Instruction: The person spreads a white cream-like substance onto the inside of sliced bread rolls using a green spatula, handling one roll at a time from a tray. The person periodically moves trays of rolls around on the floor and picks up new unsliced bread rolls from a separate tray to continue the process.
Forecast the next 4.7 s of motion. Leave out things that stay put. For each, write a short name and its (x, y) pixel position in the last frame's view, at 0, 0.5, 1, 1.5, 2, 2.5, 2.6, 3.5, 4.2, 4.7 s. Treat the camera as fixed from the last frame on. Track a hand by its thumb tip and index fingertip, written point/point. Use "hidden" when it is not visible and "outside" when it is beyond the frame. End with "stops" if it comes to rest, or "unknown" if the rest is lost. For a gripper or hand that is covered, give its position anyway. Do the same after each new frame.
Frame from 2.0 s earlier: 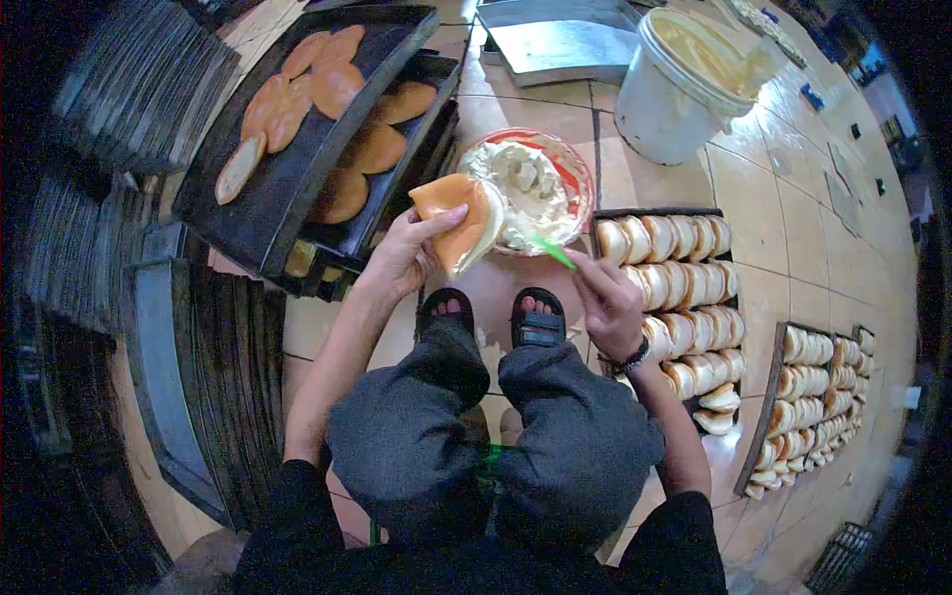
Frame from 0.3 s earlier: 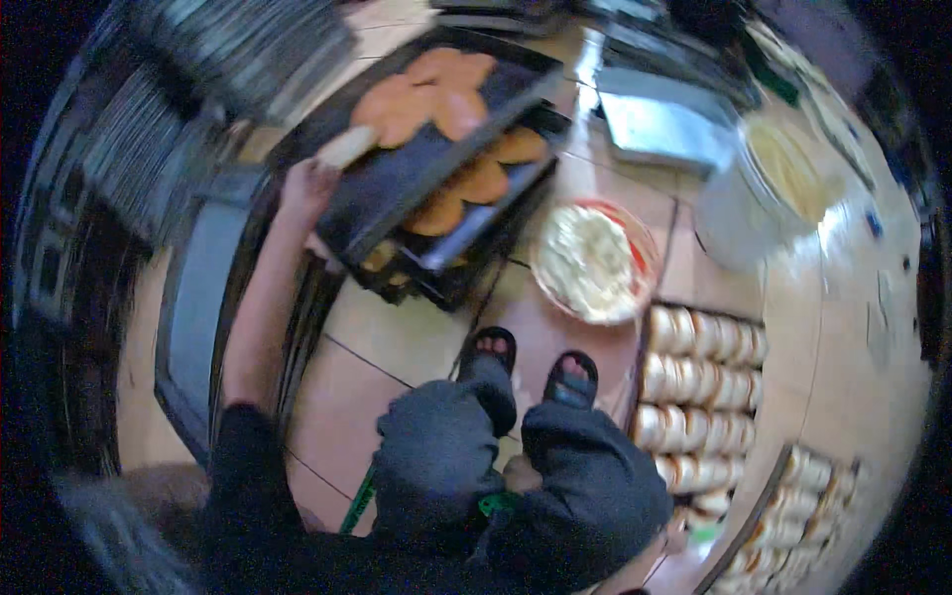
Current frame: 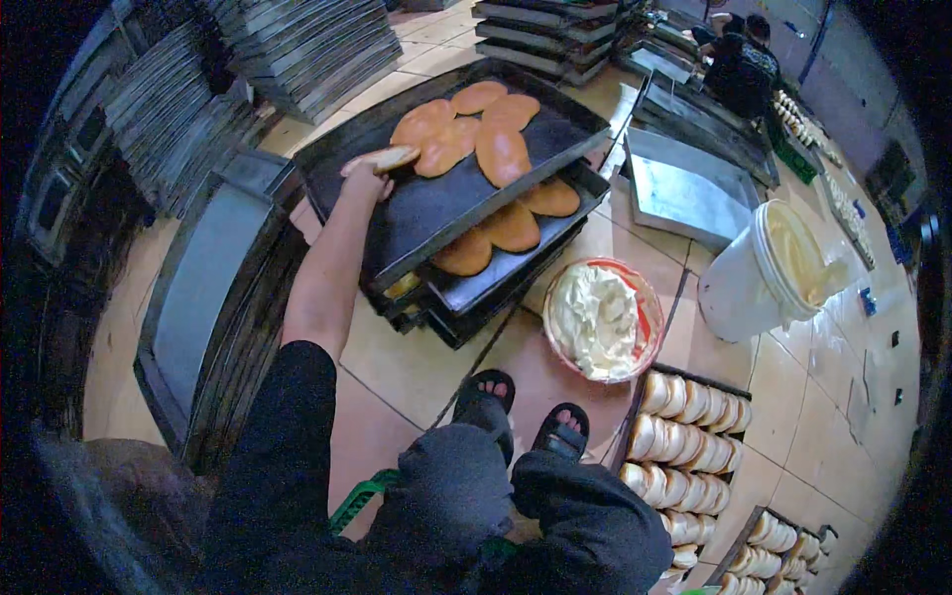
green spatula: (693, 550) (761, 399) (749, 348) (673, 283) (643, 320) (634, 313) (644, 306) (665, 307) (634, 336) (645, 327)
bread roll: (382, 159) (604, 278) (649, 381) (579, 357) (497, 318) (534, 325) (545, 328) (586, 314) (588, 323) (551, 301)
left hand: (369, 152)/(373, 154) (568, 267)/(563, 218) (619, 349)/(630, 321) (529, 344)/(552, 325) (449, 327)/(462, 312) (472, 321)/(498, 314) (484, 315)/(514, 311) (567, 296)/(584, 279) (583, 336)/(592, 266) (555, 292)/(554, 267)
right hand: (703, 518)/(706, 529) (717, 391)/(710, 386) (678, 373)/(678, 353) (663, 326)/(665, 308) (650, 335)/(654, 335) (634, 325)/(628, 328) (640, 324)/(635, 323) (717, 374)/(705, 327) (646, 385)/(641, 360) (651, 378)/(656, 351)

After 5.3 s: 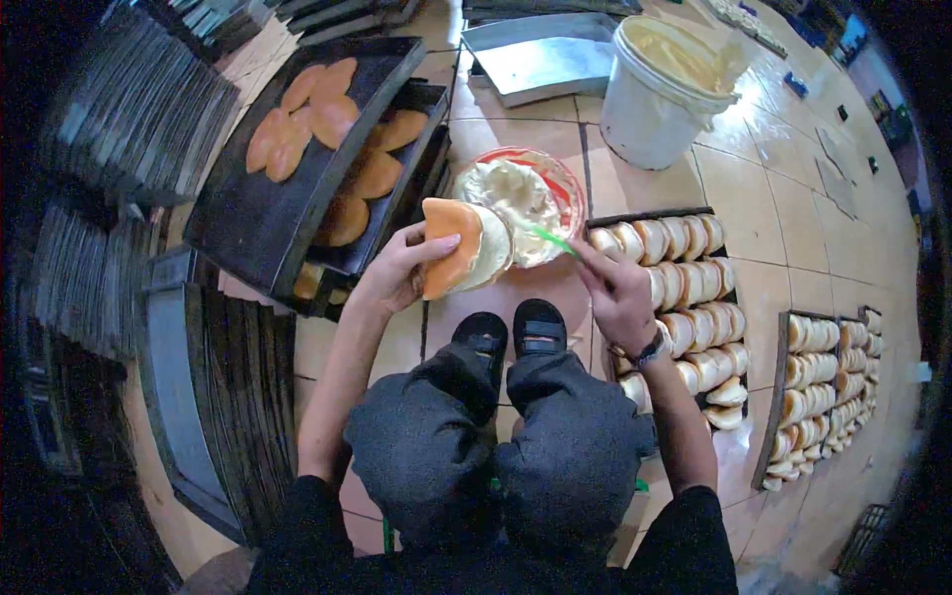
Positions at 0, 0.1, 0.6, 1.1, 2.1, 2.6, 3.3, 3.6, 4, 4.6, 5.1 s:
green spatula: (544, 235) (519, 236) (567, 189) (751, 405) (750, 335) (703, 293) (576, 170) (586, 172) (504, 184) (541, 214) (533, 173)
bread roll: (464, 247) (455, 230) (523, 232) (705, 416) hidden hidden hidden hidden hidden hidden hidden
bread roll: (333, 120) (333, 120) (333, 120) (333, 120) (333, 120) (333, 142) (491, 239) (483, 271) (478, 324) (401, 309) (418, 282)
left hand: (452, 238)/(462, 231) (449, 221)/(459, 213) (501, 256)/(500, 228) (406, 292)/(414, 269) (315, 247)/(298, 231) (340, 122)/(340, 130) (451, 245)/(448, 189) (436, 258)/(460, 224) (458, 352)/(480, 308) (369, 318)/(391, 296) (374, 289)/(403, 269)
right hand: (592, 276)/(577, 243) (578, 279)/(558, 243) (531, 269)/(580, 211) (711, 400)/(727, 420) (717, 333)/(720, 354) (676, 293)/(685, 306) (527, 227)/(530, 215) (540, 237)/(520, 222) (523, 224)/(520, 214) (558, 219)/(561, 210) (542, 190)/(543, 188)

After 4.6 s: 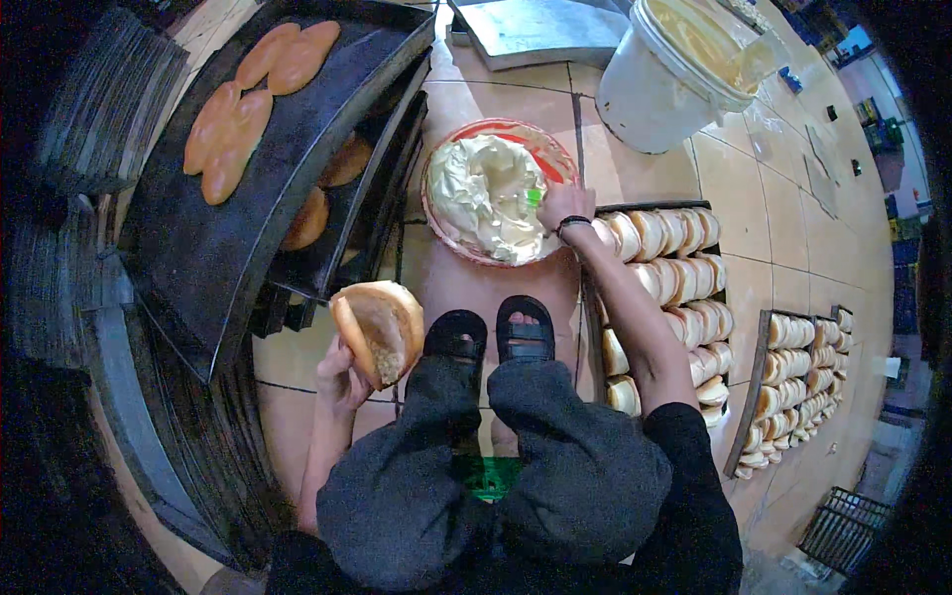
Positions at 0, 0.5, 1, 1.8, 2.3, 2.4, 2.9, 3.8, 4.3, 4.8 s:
green spatula: (531, 198) (532, 157) (504, 236) (547, 270) (504, 295) (475, 342) (490, 276) (551, 237) (579, 261) (623, 294)
bread roll: (378, 332) (396, 303) (430, 312) (323, 245) (387, 284) (389, 273) (381, 256) (400, 244) (485, 289) (492, 255)
left hand: (340, 347)/(363, 311) (344, 313)/(376, 280) (374, 272)/(417, 237) (336, 211)/(341, 175) (436, 260)/(395, 197) (435, 255)/(398, 198) (356, 216)/(376, 197) (361, 226)/(380, 200) (452, 282)/(451, 234) (469, 256)/(456, 207)
right hand: (551, 205)/(552, 194) (543, 179)/(542, 175) (603, 257)/(560, 226) (608, 307)/(582, 270) (597, 353)/(566, 306) (591, 374)/(549, 339) (581, 315)/(553, 283) (575, 288)/(567, 255) (627, 301)/(624, 273) (600, 326)/(612, 293)

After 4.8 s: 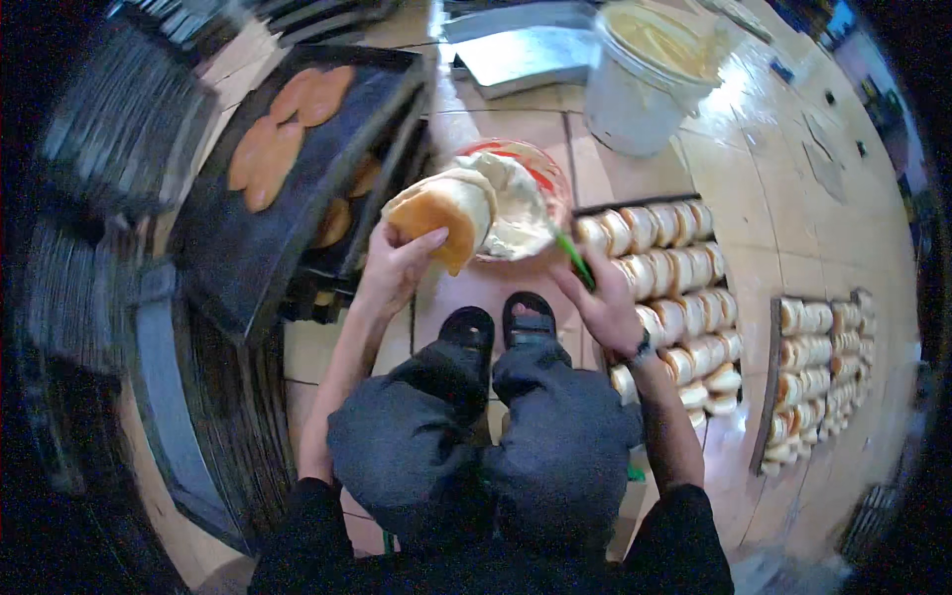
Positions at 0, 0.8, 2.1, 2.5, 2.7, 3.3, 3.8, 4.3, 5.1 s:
green spatula: (568, 250) (701, 432) (726, 342) (721, 335) (722, 331) (677, 285) (677, 250) (579, 135) (546, 206)
bread roll: (442, 217) (655, 430) hidden hidden hidden hidden hidden hidden hidden
bread roll: (326, 94) (326, 94) (326, 94) (328, 92) (365, 89) (141, 99) (95, 72) (450, 205) (336, 219)
bread roll: (295, 94) (295, 94) (295, 94) (295, 94) (295, 94) (216, 93) (303, 285) stops
bread roll: (250, 152) (250, 152) (250, 152) (250, 152) (250, 152) (240, 139) (283, 231) stops
bread roll: (274, 167) (274, 167) (274, 167) (274, 167) (274, 167) (235, 191) (250, 265) stops
left hand: (441, 234)/(433, 203) (366, 300)/(366, 270) (260, 148)/(255, 146) (331, 103)/(319, 101) (368, 80)/(361, 83) (125, 66)/(124, 73) (105, 107)/(101, 86) (398, 267)/(383, 187) (305, 253)/(325, 230)
right hand: (551, 278)/(560, 252) (662, 421)/(686, 439) (695, 338)/(706, 346) (695, 328)/(698, 336) (694, 327)/(699, 337) (643, 290)/(650, 310) (629, 261)/(633, 275) (501, 196)/(498, 191) (566, 210)/(571, 209)

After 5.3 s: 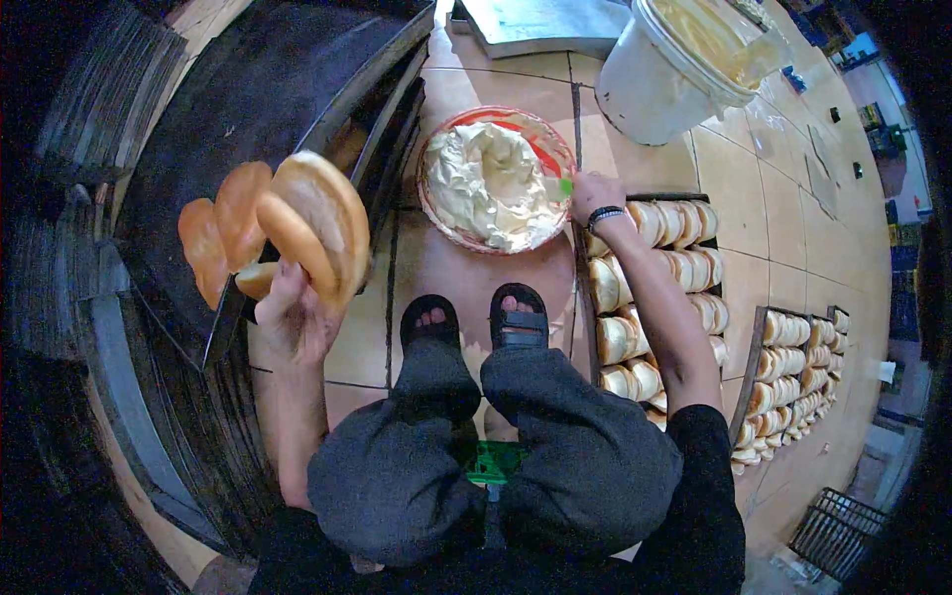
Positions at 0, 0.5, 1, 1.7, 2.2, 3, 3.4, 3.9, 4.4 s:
green spatula: (561, 186) (509, 182) (546, 153) (588, 185) (519, 262) (548, 188) (565, 272) (497, 268) (743, 225)
bread roll: (315, 228) (360, 256) (402, 249) (404, 214) (330, 171) (353, 205) (382, 195) (400, 170) (645, 279)
left hand: (287, 267)/(314, 218) (322, 297)/(346, 225) (338, 270)/(379, 231) (355, 210)/(393, 173) (345, 175)/(335, 145) (398, 203)/(374, 158) (345, 187)/(364, 163) (393, 154)/(402, 135) (589, 253)/(584, 195)
right hand: (576, 194)/(582, 191) (515, 194)/(518, 194) (555, 179)/(550, 171) (687, 222)/(649, 180) (587, 299)/(559, 261) (590, 247)/(574, 213) (591, 313)/(587, 276) (592, 310)/(566, 275) (640, 326)/(696, 270)

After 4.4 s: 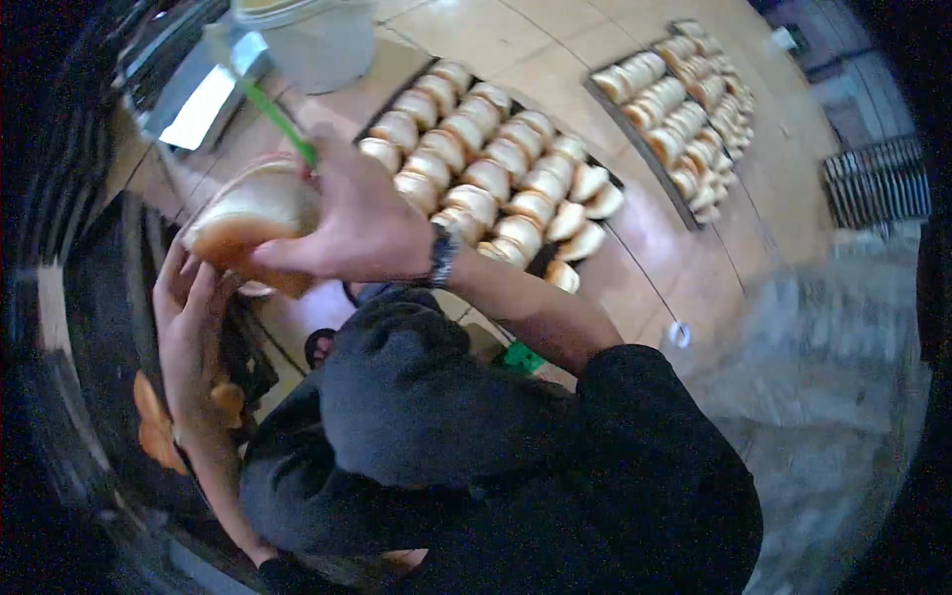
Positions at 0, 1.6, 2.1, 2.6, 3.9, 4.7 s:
green spatula: (271, 109) (215, 110) hidden hidden (222, 190) (278, 200)
bread roll: (226, 405) (226, 405) (265, 388) (299, 374) (158, 375) (205, 383)
bread roll: hidden (73, 420) (67, 287) (112, 331) stops
bread roll: (155, 424) (122, 429) (146, 358) stops
right hand: (262, 262)/(297, 167) (200, 203)/(237, 183) (38, 330)/(48, 276) unknown

